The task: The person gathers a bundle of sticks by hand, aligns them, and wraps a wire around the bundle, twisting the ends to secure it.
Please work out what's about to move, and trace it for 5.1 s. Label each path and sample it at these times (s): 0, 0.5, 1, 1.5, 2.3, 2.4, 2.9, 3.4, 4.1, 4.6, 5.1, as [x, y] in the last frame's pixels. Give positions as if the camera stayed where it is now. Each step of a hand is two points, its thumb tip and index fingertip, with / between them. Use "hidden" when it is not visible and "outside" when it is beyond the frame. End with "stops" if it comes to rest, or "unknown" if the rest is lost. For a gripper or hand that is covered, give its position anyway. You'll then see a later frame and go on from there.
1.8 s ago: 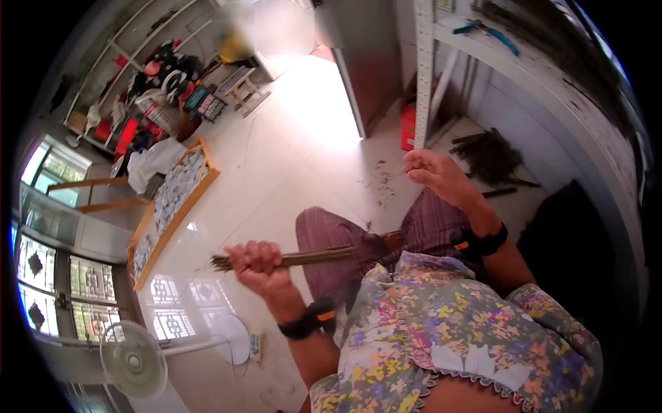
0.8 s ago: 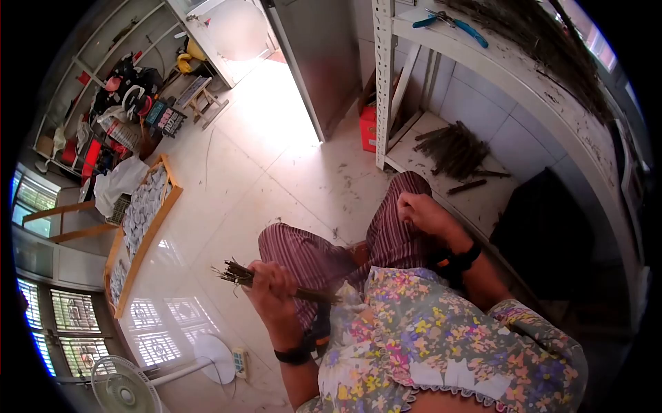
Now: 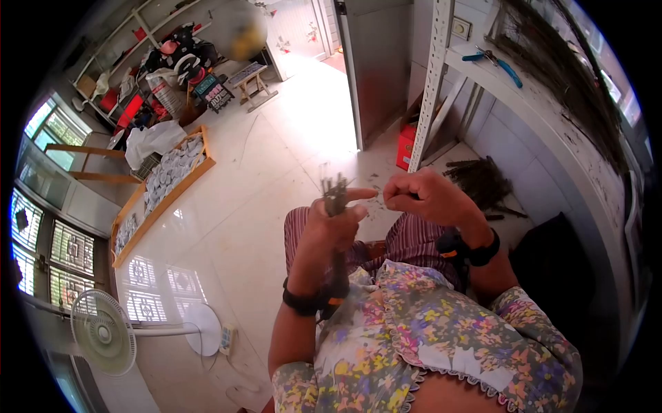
bundle of thin brown sticks: [337, 232] [343, 235] [326, 243] [299, 244] [310, 248] [314, 249] [324, 255] [329, 254] [337, 242] [348, 252] [353, 249]
thin wire: [379, 194] [361, 206] [360, 209] [358, 215] [355, 224] [354, 225] [358, 231] [361, 236] hidden hidden [379, 213]
left hand: [363, 205]/[370, 197] [371, 213]/[363, 217] [346, 214]/[332, 223] [311, 213]/[298, 228] [329, 223]/[319, 237] [333, 222]/[323, 235] [358, 241]/[350, 242] [349, 228]/[344, 237] [362, 223]/[356, 233] [379, 261]/[376, 257] [381, 238]/[372, 242]
right hand: [391, 202]/[390, 201] [373, 205]/[369, 203] [384, 206]/[385, 202] [455, 348]/[449, 328] [371, 228]/[372, 214] [374, 246]/[375, 241] [381, 255]/[385, 252] [378, 242]/[379, 242] [375, 258]/[381, 255] [393, 214]/[395, 231] [395, 194]/[396, 214]

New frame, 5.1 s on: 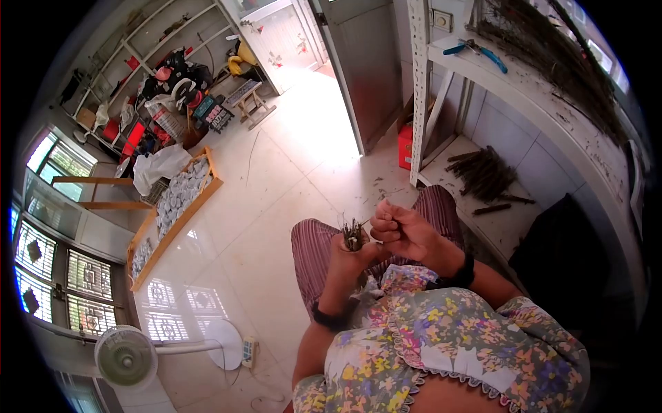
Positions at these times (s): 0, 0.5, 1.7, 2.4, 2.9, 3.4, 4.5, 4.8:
bundle of thin brown sticks: [352, 256] [343, 256] [337, 250] [343, 251] [362, 244] [366, 244] [304, 247] [306, 243]
thin wire: [373, 219] [362, 232] [348, 230] [356, 222] hidden hidden hidden hidden
left hand: [378, 243]/[369, 248] [361, 241]/[349, 247] [347, 234]/[340, 238] [362, 236]/[362, 236] [380, 236]/[379, 233] [385, 246]/[383, 234] [290, 220]/[308, 233] [284, 219]/[313, 220]
right hand: [386, 200]/[390, 218] [383, 206]/[388, 224] [361, 238]/[361, 229] [372, 207]/[376, 219] [356, 237]/[354, 220] [361, 228]/[366, 225] [338, 214]/[330, 192] [343, 247]/[337, 241]

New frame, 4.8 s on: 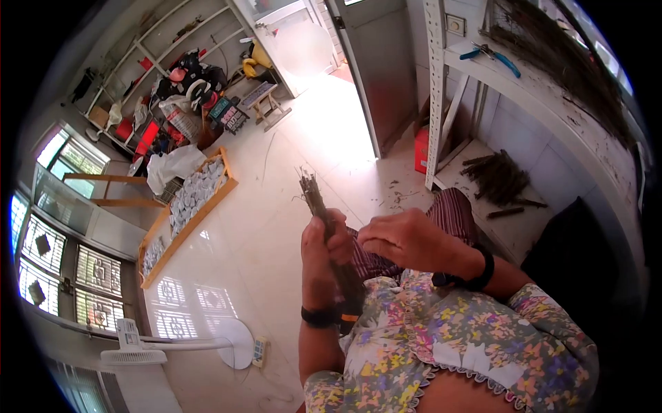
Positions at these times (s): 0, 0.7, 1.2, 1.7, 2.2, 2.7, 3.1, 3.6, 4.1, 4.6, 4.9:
bundle of thin brown sticks: [332, 240] [368, 223] [377, 209] [375, 255] [392, 233] [388, 240] [387, 236] [386, 237] [375, 246] [370, 260] [374, 264]
thin wire: hidden [398, 203] [406, 188] hidden hidden hidden hidden hidden hidden hidden hidden
left hand: [311, 215]/[339, 217] [348, 206]/[381, 199] [375, 192]/[389, 195] [412, 248]/[404, 240] [400, 225]/[410, 230] [402, 233]/[400, 235] [401, 227]/[395, 229] [402, 230]/[390, 232] [397, 233]/[384, 237] [400, 249]/[396, 250] [409, 261]/[399, 261]
right hand: [369, 243]/[364, 237] [412, 203]/[414, 201] [422, 189]/[425, 191] [417, 229]/[422, 225] [408, 227]/[402, 220] [406, 230]/[401, 226] [403, 224]/[398, 224] [403, 222]/[398, 224] [412, 235]/[416, 234] [409, 240]/[409, 237] [413, 249]/[409, 250]

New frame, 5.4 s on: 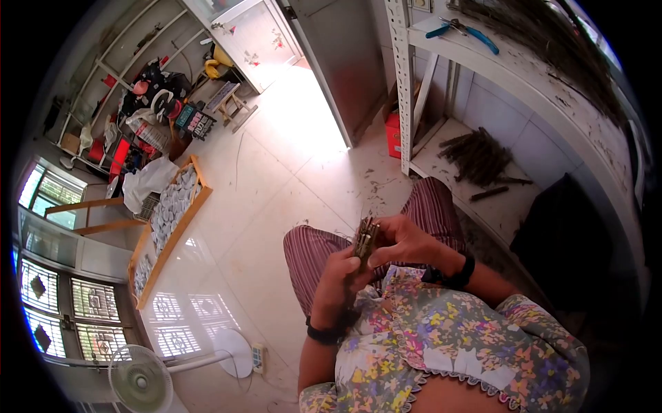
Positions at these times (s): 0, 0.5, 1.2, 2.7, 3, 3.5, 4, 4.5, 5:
bundle of thin brown sticks: [357, 260] [363, 265] [363, 261] [345, 254] [334, 255] [340, 266] [345, 260] [350, 256] [364, 258]
thin wire: hidden hidden hidden hidden hidden hidden [360, 243] [377, 230] hidden
left hand: [355, 258]/[372, 258] [376, 264]/[378, 250] [376, 259]/[377, 248] [354, 246]/[350, 234] [337, 241]/[336, 233] [361, 255]/[355, 241] [351, 254]/[355, 245] [361, 249]/[359, 236] [372, 261]/[370, 249]
right hand: [370, 262]/[357, 244] [374, 261]/[366, 247] [376, 254]/[368, 246] [384, 228]/[373, 217] [387, 261]/[378, 265] [383, 261]/[386, 260] [374, 253]/[370, 255] [397, 221]/[396, 233] [377, 251]/[372, 235]

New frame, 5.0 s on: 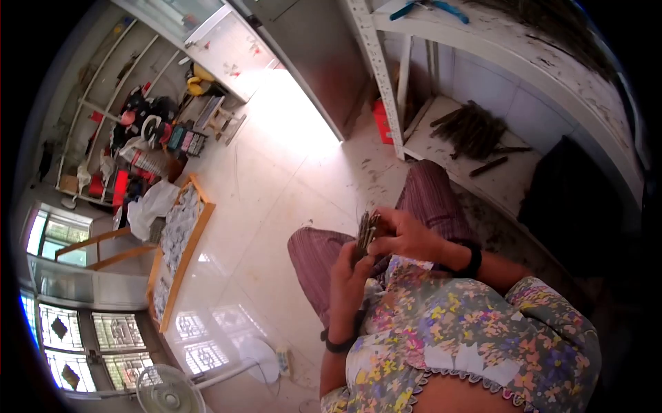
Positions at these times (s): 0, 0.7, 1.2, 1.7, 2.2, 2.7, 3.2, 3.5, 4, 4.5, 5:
bundle of thin brown sticks: [358, 255] [386, 269] [405, 219] [432, 185] [427, 176] [382, 206] [397, 206] [385, 207] [361, 216] [367, 215] [385, 223]
left hand: [367, 258]/[364, 245] [385, 278]/[387, 259] [409, 229]/[405, 227] [426, 207]/[423, 202] [429, 184]/[424, 175] [399, 199]/[393, 178] [393, 233]/[392, 222] [390, 239]/[390, 228] [370, 235]/[357, 220] [356, 241]/[349, 217] [391, 257]/[381, 235]
right hand: [369, 247]/[362, 232] [397, 274]/[382, 253] [414, 227]/[408, 226] [439, 194]/[434, 198] [434, 181]/[430, 188] [407, 202]/[389, 186] [410, 182]/[411, 193] [395, 178]/[403, 195] [363, 213]/[366, 210] [364, 212]/[366, 209] [385, 214]/[388, 216]

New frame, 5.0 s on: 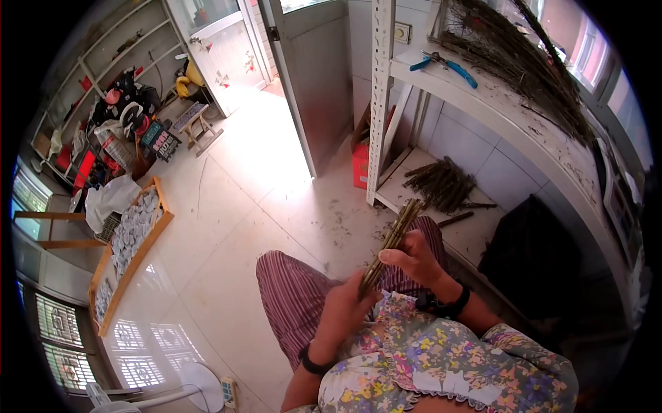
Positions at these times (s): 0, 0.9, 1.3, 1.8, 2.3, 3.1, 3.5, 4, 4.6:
bundle of thin brown sticks: [380, 262] [350, 262] [329, 266] [335, 284] [340, 269] [318, 265] [320, 264] [343, 271] [357, 269]
thin wire: hidden [363, 273] [353, 282] [354, 271] [355, 261] hidden hidden hidden hidden
left hand: [380, 296]/[371, 274] [358, 280]/[358, 265] [339, 274]/[324, 253] [334, 285]/[336, 275] [350, 291]/[351, 280] [326, 274]/[328, 269] [331, 273]/[331, 267] [349, 281]/[344, 268] [362, 281]/[351, 264]
right hand: [383, 254]/[383, 256] [367, 264]/[372, 267] [367, 286]/[373, 281] [365, 278]/[366, 279] [370, 240]/[370, 255] [393, 225]/[393, 219] [351, 288]/[348, 288] [371, 248]/[374, 265] [357, 242]/[359, 247]

